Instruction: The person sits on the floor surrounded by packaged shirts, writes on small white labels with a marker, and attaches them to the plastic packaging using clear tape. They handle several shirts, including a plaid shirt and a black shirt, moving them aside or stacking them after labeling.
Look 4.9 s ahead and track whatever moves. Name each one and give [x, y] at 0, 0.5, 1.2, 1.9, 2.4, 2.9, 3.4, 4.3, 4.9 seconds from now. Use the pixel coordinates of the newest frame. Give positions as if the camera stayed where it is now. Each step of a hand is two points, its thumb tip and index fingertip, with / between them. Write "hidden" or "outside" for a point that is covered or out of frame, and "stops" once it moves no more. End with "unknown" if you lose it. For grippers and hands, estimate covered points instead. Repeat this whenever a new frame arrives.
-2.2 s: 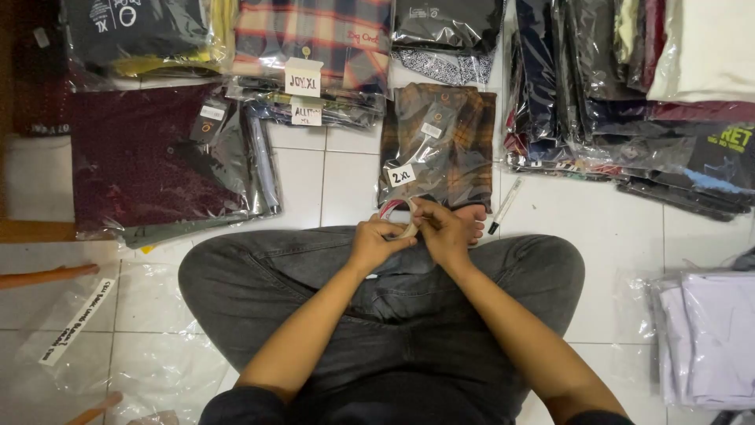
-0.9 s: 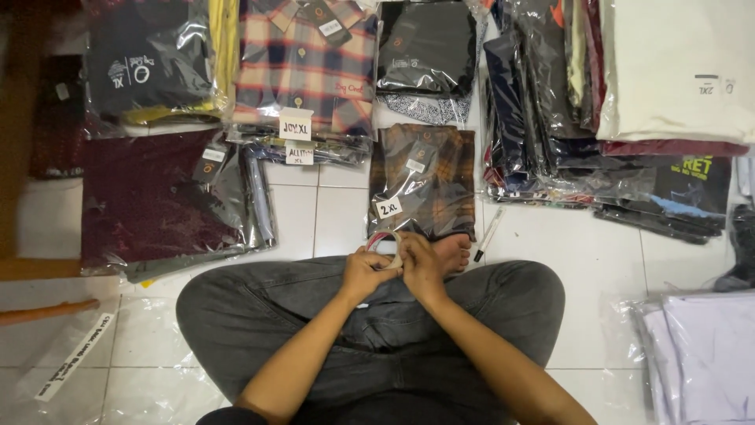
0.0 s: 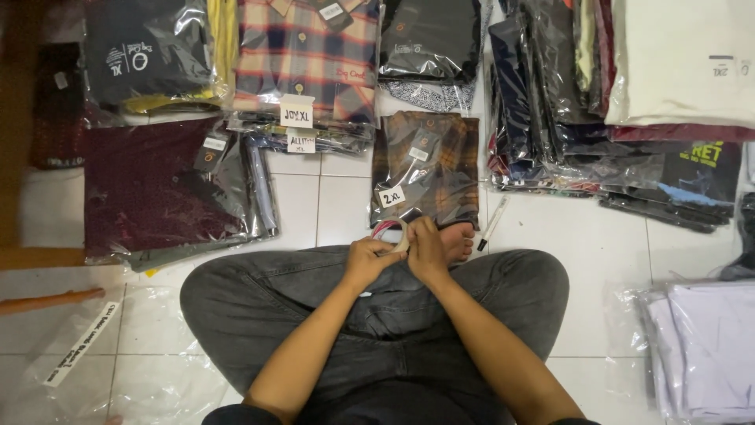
roll of tape: [390, 238] [388, 236] [390, 236] [387, 234] [383, 235] [386, 235] [374, 241] [324, 209] [324, 209]
left hand: [401, 256]/[395, 251] [403, 251]/[396, 245] [392, 254]/[388, 263] [396, 246]/[397, 243] [390, 241]/[395, 244] [392, 240]/[394, 252] [388, 237]/[389, 255] [401, 242]/[396, 225] [395, 227]/[396, 221]
right hand: [411, 234]/[411, 241] [409, 241]/[407, 250] [393, 257]/[401, 225] [408, 243]/[406, 241] [399, 246]/[400, 221] [396, 245]/[399, 243] [401, 245]/[404, 245] [404, 236]/[399, 225] [409, 226]/[420, 200]

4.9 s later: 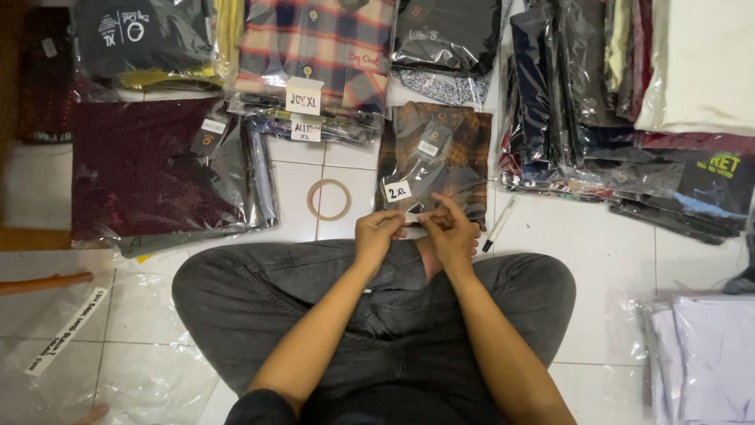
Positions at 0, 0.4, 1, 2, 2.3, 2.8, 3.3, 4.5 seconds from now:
white 2XL label: [398, 190] [399, 190] [396, 199] [415, 226] [415, 226] [417, 227] [415, 227] [412, 231]
left hand: [402, 221]/[403, 215] [386, 191]/[377, 192] [385, 205]/[383, 197] [403, 235]/[401, 222] [405, 236]/[401, 222] [408, 236]/[403, 224] [408, 236]/[404, 223] [403, 230]/[401, 224]
right hand: [416, 221]/[430, 195] [435, 212]/[455, 181] [435, 213]/[452, 186] [416, 223]/[437, 187] [415, 222]/[442, 186] [417, 218]/[447, 184] [415, 222]/[441, 185] [414, 222]/[430, 190]

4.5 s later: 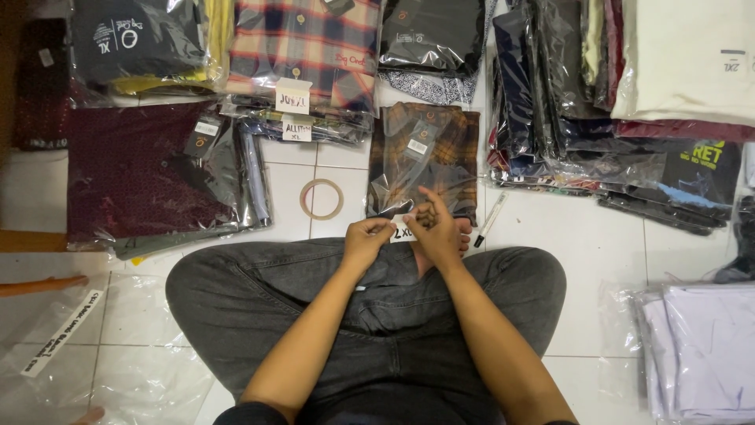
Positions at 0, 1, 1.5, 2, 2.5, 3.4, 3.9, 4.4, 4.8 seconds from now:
white 2XL label: [403, 229] [401, 221] [397, 231] [404, 225] [417, 218] [404, 227] stops
left hand: [394, 229]/[392, 222] [388, 225]/[388, 219] [391, 222]/[390, 215] [395, 221]/[391, 213] [385, 216]/[382, 208] [393, 230]/[391, 216] stops
right hand: [404, 220]/[419, 188] [411, 218]/[430, 185] [404, 230]/[408, 196] [406, 220]/[420, 201] [420, 213]/[442, 188] [406, 225]/[423, 188] stops

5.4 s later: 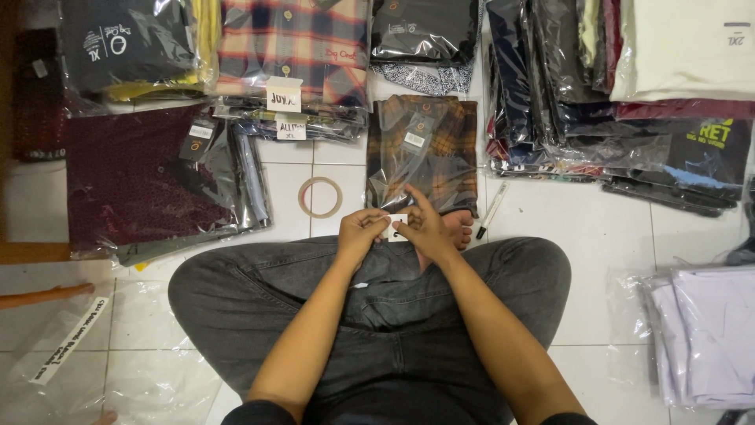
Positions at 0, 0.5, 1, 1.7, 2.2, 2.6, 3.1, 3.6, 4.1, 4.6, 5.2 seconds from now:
white 2XL label: [399, 227] [399, 213] [376, 198] [398, 206] [404, 196] [434, 188] [485, 172] [410, 249] [393, 266] stops
bagged brown plaid shirt: [422, 156] [422, 156] [422, 156] [422, 156] [422, 156] [422, 157] [425, 159] [402, 202] [397, 195] stops
left hand: [388, 222]/[386, 214] [381, 215]/[380, 211] [363, 202]/[362, 201] [388, 220]/[386, 215] [401, 215]/[398, 209] [389, 209]/[357, 199] [411, 200]/[403, 178] [360, 258]/[352, 231] [390, 259]/[385, 253] [389, 253]/[385, 255] [387, 253]/[380, 247]
right hand: [394, 227]/[409, 186] [395, 230]/[409, 189] [400, 224]/[403, 198] [405, 212]/[406, 211] [404, 210]/[407, 209] [446, 193]/[443, 195] [496, 184]/[491, 182] [426, 246]/[426, 250] [400, 252]/[392, 253] [399, 257]/[404, 253] [402, 250]/[411, 250]

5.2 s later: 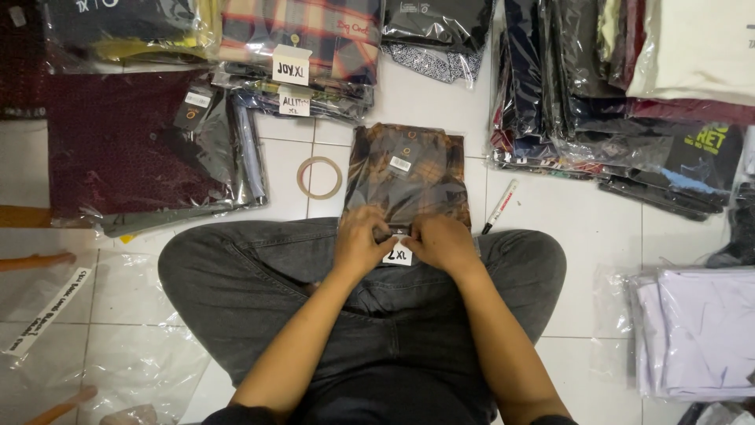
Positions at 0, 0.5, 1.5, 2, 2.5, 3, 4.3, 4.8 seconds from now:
white 2XL label: [398, 253] [401, 255] [408, 254] [433, 199] [429, 202] [416, 200] stops
bagged brown plaid shirt: [407, 182] [412, 183] [416, 188] [448, 125] [438, 130] [416, 123] [374, 84] [374, 84]
shirt stack with red, navy and cream plaid top: [300, 26] [300, 26] [300, 26] [300, 26] [300, 26] [300, 26] [311, 37] [322, 41]
left hand: [393, 241]/[386, 236] [394, 237]/[376, 229] [370, 204]/[357, 187] [394, 153]/[381, 133] [382, 187]/[381, 175] [216, 86]/[223, 93] [240, 39]/[245, 47] [294, 71]/[316, 81]
right hand: [409, 240]/[418, 241] [409, 240]/[427, 224] [452, 202]/[481, 187] [489, 154]/[505, 133] [460, 174]/[475, 151] [457, 148]/[464, 142] [368, 42]/[376, 71] [402, 41]/[401, 50]

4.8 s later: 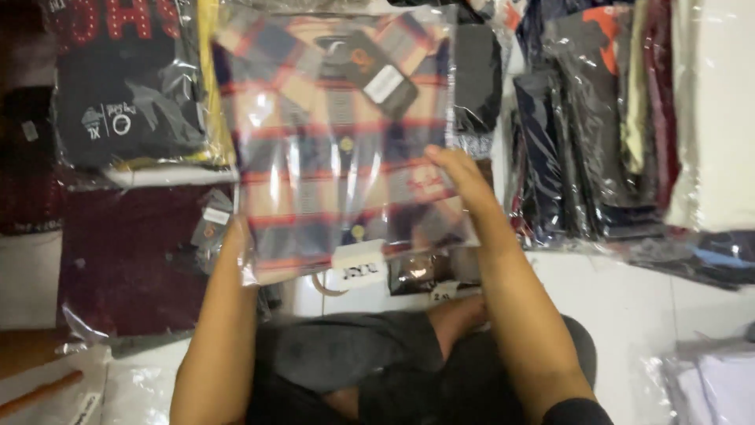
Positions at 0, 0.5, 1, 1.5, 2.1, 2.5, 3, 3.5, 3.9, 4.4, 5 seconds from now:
white 2XL label: [444, 293] hidden hidden hidden [375, 301] [381, 306] [382, 299] [360, 261] [344, 231] [324, 195] [316, 166]
bagged brown plaid shirt: [420, 274] hidden hidden hidden [435, 297] [440, 302] [449, 298] [432, 280] [377, 225] [375, 181] [361, 153]
shirt stack with red, navy and cream plaid top: [344, 144] [455, 209] [466, 219] [385, 208] [377, 195] [385, 204] [393, 198] [382, 182] [341, 117] [332, 69] [317, 33]
left hand: [311, 166]/[332, 165] [368, 220]/[373, 212] [377, 229]/[395, 237] [332, 209]/[345, 210] [297, 230]/[304, 225] [282, 231]/[305, 229] [316, 281]/[322, 268] [292, 260]/[295, 249] [309, 253]/[282, 249] [343, 265]/[309, 247] [346, 265]/[315, 250]
right hand: [435, 154]/[430, 154] [527, 217]/[508, 238] [541, 251]/[516, 256] [508, 230]/[487, 233] [478, 249]/[464, 248] [480, 258]/[466, 254] [436, 297]/[425, 291] [412, 268]/[400, 266] [353, 221]/[352, 219] [358, 182]/[348, 180] [355, 171]/[350, 178]

